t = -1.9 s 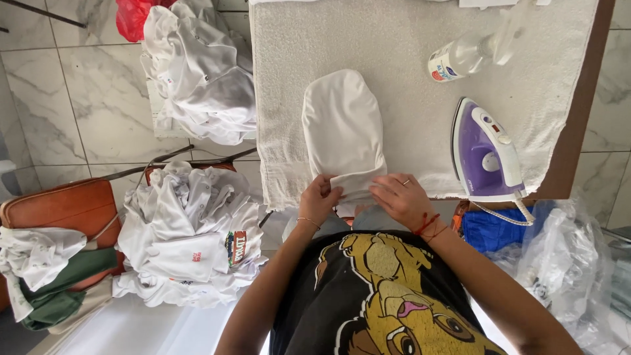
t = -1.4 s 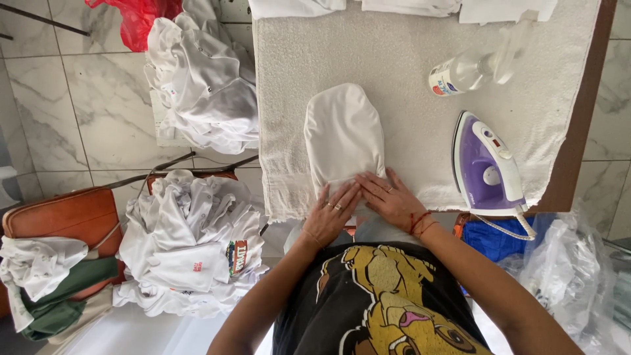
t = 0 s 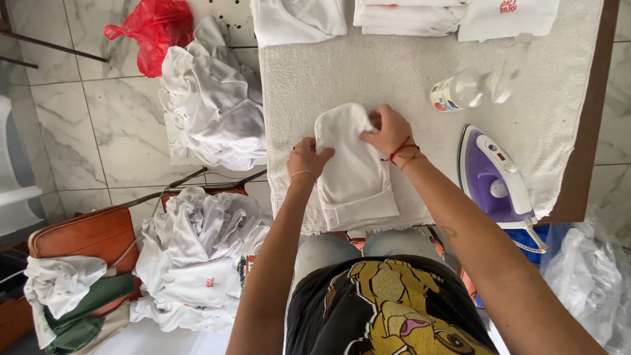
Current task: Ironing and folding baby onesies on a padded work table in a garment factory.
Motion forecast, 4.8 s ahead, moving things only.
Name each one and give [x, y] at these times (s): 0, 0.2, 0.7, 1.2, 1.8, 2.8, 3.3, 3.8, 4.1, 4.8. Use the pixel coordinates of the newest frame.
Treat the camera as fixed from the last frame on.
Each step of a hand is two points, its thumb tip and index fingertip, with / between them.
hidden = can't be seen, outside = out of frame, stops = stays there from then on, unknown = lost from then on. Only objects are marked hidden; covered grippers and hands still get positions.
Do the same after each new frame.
white baby onesie with bear print: [353, 168] [354, 166] [353, 180] [355, 184] [357, 206] [353, 192] [351, 201] [350, 196] [350, 190] [301, 16]
left hand: [333, 153]/[318, 147] [332, 149]/[318, 141] [310, 170]/[317, 163] [328, 178]/[320, 158] [340, 221]/[335, 190] [325, 198]/[317, 202] [338, 203]/[343, 185] [319, 211]/[302, 201] [336, 203]/[319, 206] [246, 91]/[237, 85]
right hand: [358, 137]/[373, 118] [366, 133]/[375, 126] [380, 155]/[373, 149] [379, 161]/[384, 142] [375, 202]/[374, 179] [379, 191]/[392, 189] [363, 199]/[355, 187] [380, 194]/[399, 170] [362, 186]/[382, 189] [319, 38]/[340, 24]

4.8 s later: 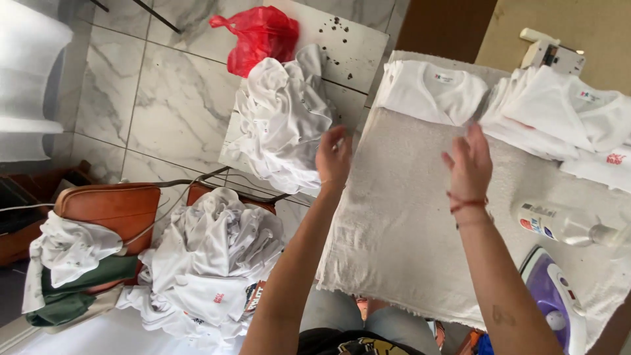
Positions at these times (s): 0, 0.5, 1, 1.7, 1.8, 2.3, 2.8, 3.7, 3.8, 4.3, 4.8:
white baby onesie with bear print: hidden [269, 113] [428, 298] outside [459, 344] [420, 240] [433, 250] [421, 238] [422, 237] [430, 236] [428, 235]
purple and white iron: [552, 304] [552, 304] [552, 304] [552, 304] [552, 304] [552, 304] [553, 310] [428, 281] [441, 265] [427, 275] [406, 248]
left hand: [348, 139]/[341, 130] [281, 142]/[272, 156] [407, 349]/[426, 341] [389, 346]/[387, 344] [396, 303]/[393, 283] [417, 310]/[413, 294] [425, 329]/[425, 308] [485, 213]/[486, 205] [489, 213]/[490, 206] [405, 216]/[394, 182] [385, 187]/[377, 176]
right hand: [459, 133]/[476, 124] [423, 251]/[420, 243] [470, 336]/[508, 300] outside [552, 341]/[545, 335] [466, 269]/[482, 260] [562, 305]/[576, 299] [439, 289]/[458, 275] [455, 268]/[475, 258] [436, 279]/[457, 262] [406, 252]/[419, 225]

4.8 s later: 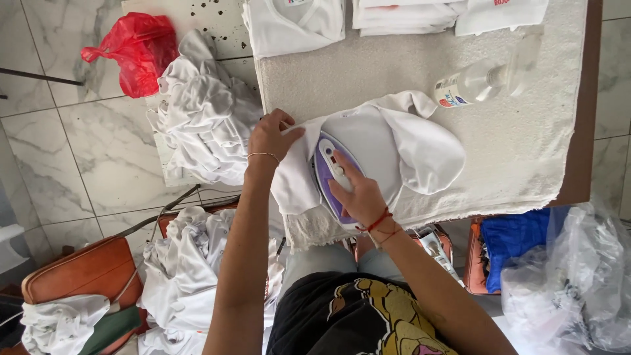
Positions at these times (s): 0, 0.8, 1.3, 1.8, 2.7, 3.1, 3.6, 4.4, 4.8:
white baby onesie with bear print: [357, 158] [356, 162] [355, 167] [353, 168] [353, 168] [353, 168] [345, 165] [358, 168] [368, 167]
purple and white iron: [337, 179] [366, 192] [357, 220] [375, 194] [359, 191] [377, 149] [363, 174] [519, 182] [514, 175]
left hand: [302, 133]/[291, 126] [378, 238]/[379, 237] [355, 255]/[352, 256] [312, 229]/[313, 228] [301, 221]/[302, 222] [278, 206]/[265, 200] [271, 192]/[258, 193] [449, 194]/[453, 171] [381, 207]/[373, 204]
right hand: [332, 183]/[334, 152] [376, 208]/[355, 188] [350, 233]/[338, 206] [372, 197]/[374, 169] [353, 194]/[357, 166] [374, 139]/[392, 117] [358, 169]/[375, 145] [529, 176]/[548, 153] [519, 163]/[527, 151]

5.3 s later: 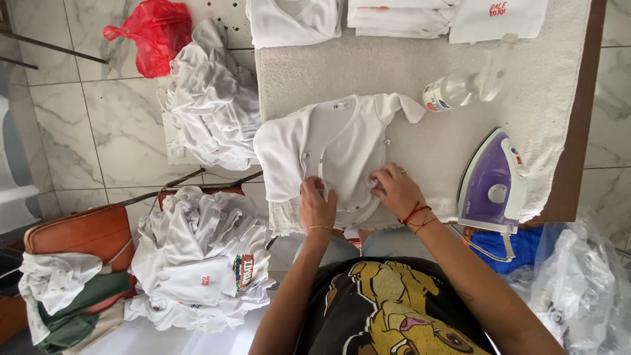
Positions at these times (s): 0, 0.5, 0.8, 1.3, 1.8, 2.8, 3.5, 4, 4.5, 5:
white baby onesie with bear print: [338, 158] [339, 156] [340, 156] [341, 157] [340, 154] [328, 154] [326, 155] [326, 154] stops
purple and white iron: [494, 183] [494, 183] [494, 183] [494, 183] [494, 183] [361, 147] [358, 165] [362, 163] [374, 173] [371, 162]
left hand: [333, 193]/[318, 181] [330, 201]/[325, 179] [334, 205]/[324, 176] [326, 142]/[335, 135] [378, 151]/[378, 107] [311, 180]/[309, 174] [327, 170]/[319, 164] [309, 167]/[302, 164] [309, 170]/[296, 172] [311, 170]/[297, 172]
right hand: [373, 191]/[374, 179] [390, 188]/[383, 179] [385, 199]/[380, 192] [373, 177]/[377, 168] [393, 187]/[400, 181] [357, 137]/[379, 119] [352, 162]/[368, 139] [353, 171]/[352, 142] [372, 198]/[346, 183] [372, 186]/[345, 168]

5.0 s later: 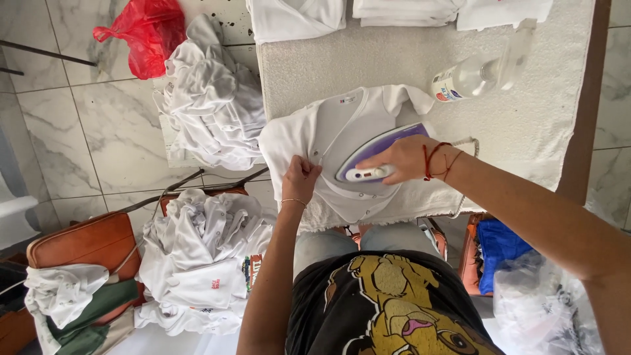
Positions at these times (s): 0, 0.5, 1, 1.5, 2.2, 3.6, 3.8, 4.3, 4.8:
white baby onesie with bear print: [341, 150] [341, 151] [340, 153] [339, 154] [338, 153] [354, 148] [351, 145] [345, 155] [342, 155]
purple and white iron: [383, 158] [389, 142] [392, 138] [389, 138] [418, 157] [531, 138] [531, 138] [458, 116] [420, 100]
clear plastic spray bottle: [475, 76] [475, 76] [475, 76] [475, 76] [475, 76] [538, 50] [521, 53] stops
left hand: [320, 169]/[307, 172] [320, 171]/[309, 171] [321, 173]/[313, 168] [321, 173]/[315, 169] [320, 172]/[315, 169] [454, 124]/[466, 104] [439, 124]/[455, 109] [377, 96]/[362, 92] [369, 92]/[355, 94]
right hand: [387, 183]/[358, 166] [394, 167]/[377, 175] [398, 154]/[392, 168] [395, 151]/[388, 167] [425, 183]/[397, 188] [545, 50]/[613, 3] [540, 122]/[581, 111] [449, 124]/[454, 97] [406, 100]/[415, 73]

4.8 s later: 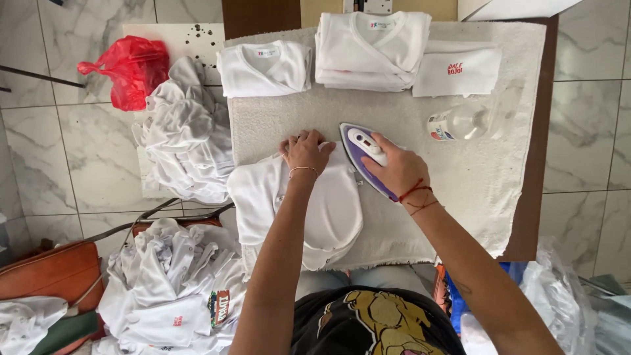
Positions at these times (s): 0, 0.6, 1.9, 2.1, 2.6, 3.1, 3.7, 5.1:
white baby onesie with bear print: [306, 202] [314, 203] [300, 207] [300, 208] [297, 210] [299, 208] [296, 211] [324, 211]
purple and white iron: [374, 161] [414, 178] [460, 196] stops
left hand: [333, 145]/[321, 145] [308, 157]/[304, 148] [225, 244]/[221, 243] [229, 246]/[224, 244] [228, 246]/[224, 244] [235, 242]/[232, 241] [237, 242]/[233, 240] [291, 157]/[286, 164]
right hand: [361, 160]/[370, 135] [404, 174]/[416, 152] [286, 201]/[288, 201] [283, 201]/[287, 199] [286, 201]/[286, 201] [282, 202]/[281, 200] [278, 187]/[272, 183] [384, 190]/[383, 186]

